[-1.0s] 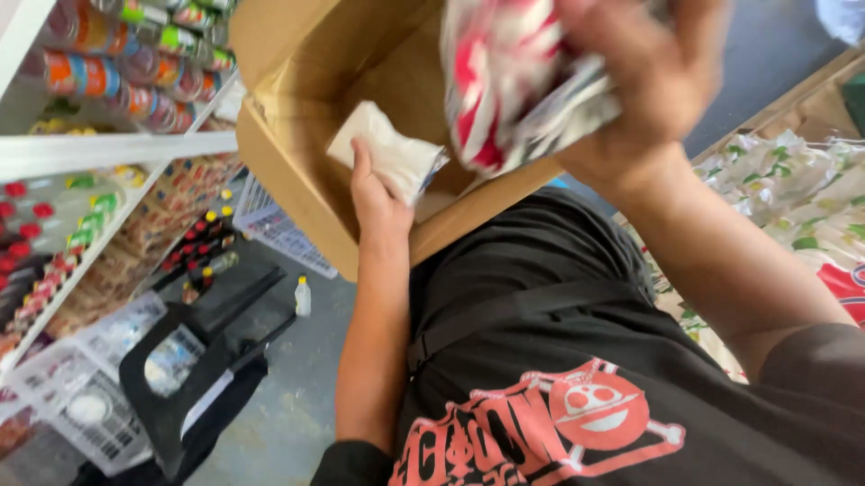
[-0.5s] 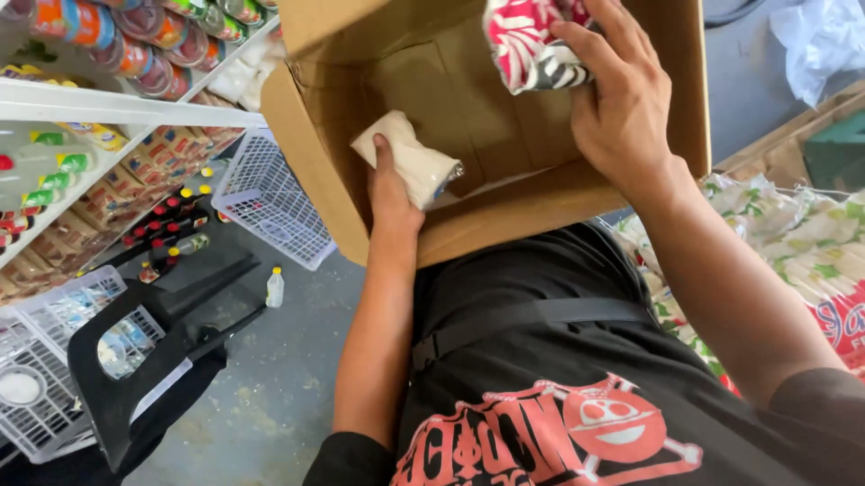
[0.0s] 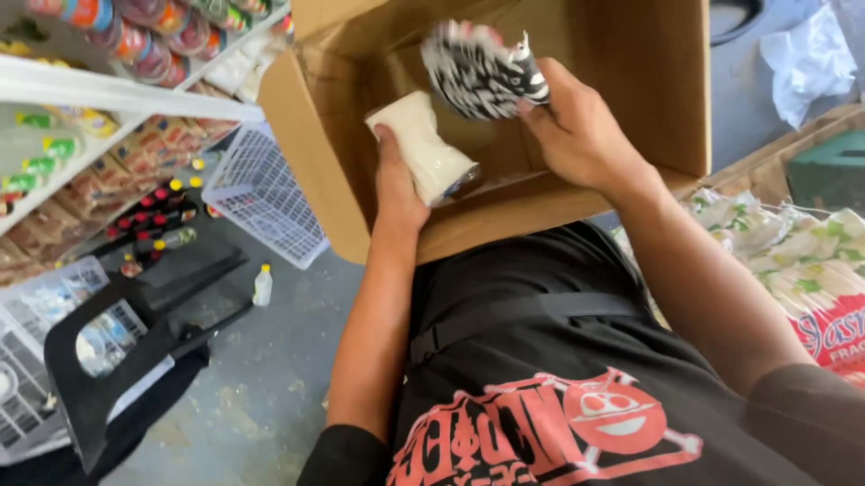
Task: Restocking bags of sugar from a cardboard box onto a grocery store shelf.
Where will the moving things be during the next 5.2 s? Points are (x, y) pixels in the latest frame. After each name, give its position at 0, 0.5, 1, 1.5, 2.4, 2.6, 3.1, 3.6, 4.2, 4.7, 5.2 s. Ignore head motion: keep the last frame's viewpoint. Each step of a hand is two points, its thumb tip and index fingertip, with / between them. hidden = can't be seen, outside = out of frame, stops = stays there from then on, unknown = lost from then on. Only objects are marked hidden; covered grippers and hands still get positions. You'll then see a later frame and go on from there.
small bag of white sugar: (423, 149) (412, 147) (426, 124) (422, 157) (428, 147) (447, 202) (456, 201) (454, 168) (449, 187) (421, 187) (449, 199)
red, black and white patterned cloth: (482, 73) (466, 196) (470, 169) (698, 94) (448, 202) (448, 153) (444, 152) (490, 131) (472, 151) (450, 173) (467, 159)
left hand: (377, 123)/(412, 116) (350, 137)/(382, 116) (383, 127)/(427, 111) (414, 138)/(411, 126) (422, 145)/(420, 126) (417, 146)/(425, 130) (454, 168)/(444, 137) (464, 156)/(453, 141) (435, 156)/(443, 136) (401, 147)/(458, 139) (406, 160)/(464, 145)
right hand: (523, 105)/(520, 74) (504, 193)/(494, 183) (532, 207)/(520, 191) (593, 185)/(577, 155) (525, 218)/(477, 204) (494, 193)/(476, 163) (445, 171)/(460, 101) (492, 116)/(499, 107) (457, 156)/(479, 142) (442, 215)/(448, 119) (457, 160)/(465, 121)

